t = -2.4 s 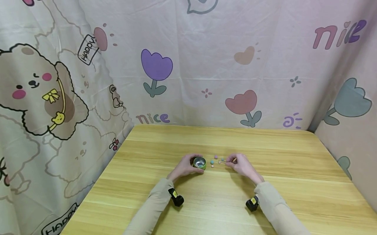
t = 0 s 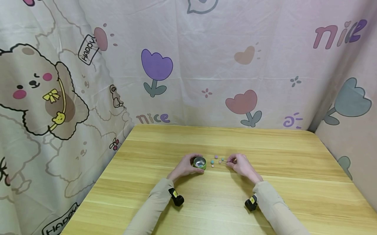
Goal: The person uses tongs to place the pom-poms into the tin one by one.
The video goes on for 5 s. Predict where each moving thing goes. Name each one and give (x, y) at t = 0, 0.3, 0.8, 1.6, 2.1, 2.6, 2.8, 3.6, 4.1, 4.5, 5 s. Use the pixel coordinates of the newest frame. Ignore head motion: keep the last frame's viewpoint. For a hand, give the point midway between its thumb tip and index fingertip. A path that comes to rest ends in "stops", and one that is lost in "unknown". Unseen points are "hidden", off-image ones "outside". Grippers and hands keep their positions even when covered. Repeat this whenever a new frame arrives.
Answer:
small tongs: (227, 163) (227, 163) (225, 162) (223, 162) (220, 161) (215, 161) (213, 161) (211, 162) (210, 162) (210, 162) (217, 162)
small whitish pom-pom: (220, 163) (219, 163) (218, 162) (215, 161) (212, 160) (208, 160) (205, 160) (203, 163) (202, 163) hidden hidden
right hand: (224, 165) (224, 165) (223, 165) (220, 164) (217, 165) (212, 164) (211, 165) (208, 166) (208, 166) (208, 166) (214, 166)

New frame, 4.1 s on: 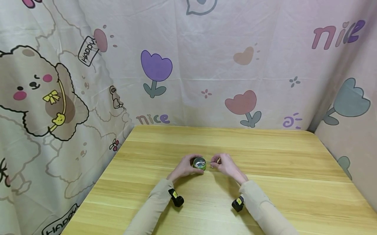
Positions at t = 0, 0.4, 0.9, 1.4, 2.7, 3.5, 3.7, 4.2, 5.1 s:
small tongs: (210, 163) (210, 163) (216, 163) (224, 162) (230, 160) stops
right hand: (208, 166) (208, 166) (214, 166) (221, 165) (228, 163) stops

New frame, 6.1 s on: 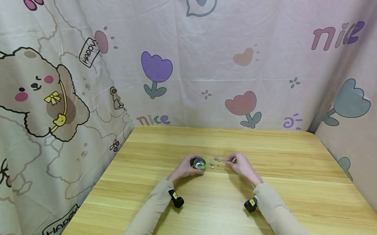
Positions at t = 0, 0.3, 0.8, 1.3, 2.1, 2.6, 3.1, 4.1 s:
small tongs: (226, 161) (224, 161) (222, 161) (218, 161) (212, 161) (209, 162) (209, 162) (216, 163)
small green pom-pom: (219, 160) (217, 160) (214, 161) (210, 160) (204, 161) (202, 163) (202, 166) hidden
right hand: (224, 164) (222, 165) (219, 165) (215, 165) (210, 165) (207, 165) (207, 165) (214, 166)

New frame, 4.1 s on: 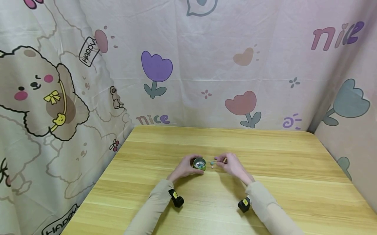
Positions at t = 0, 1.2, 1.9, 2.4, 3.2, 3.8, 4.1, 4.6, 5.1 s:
pale pink pom-pom: (212, 167) (212, 167) (212, 167) (212, 167) (212, 166) (211, 165) (210, 164) (208, 162) (204, 161)

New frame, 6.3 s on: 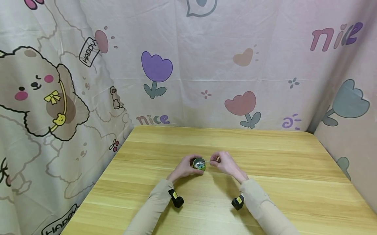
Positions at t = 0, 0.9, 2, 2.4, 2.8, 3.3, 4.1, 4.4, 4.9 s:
small tongs: (210, 162) (216, 162) (220, 163) stops
right hand: (207, 165) (214, 165) (217, 166) stops

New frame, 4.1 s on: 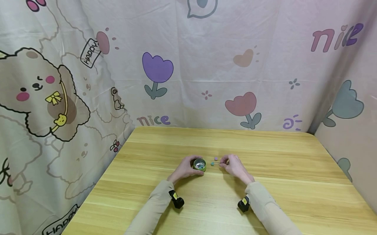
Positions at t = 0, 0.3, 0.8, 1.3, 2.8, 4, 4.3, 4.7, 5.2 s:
small tongs: (220, 163) (220, 163) (220, 163) (219, 163) (215, 161) (211, 163) (210, 163) (212, 162) (215, 162)
larger green pom-pom: (213, 164) (213, 164) (212, 164) (211, 163) (207, 161) (203, 164) stops
right hand: (217, 167) (217, 167) (217, 166) (217, 166) (212, 164) (208, 166) (208, 166) (209, 166) (213, 164)

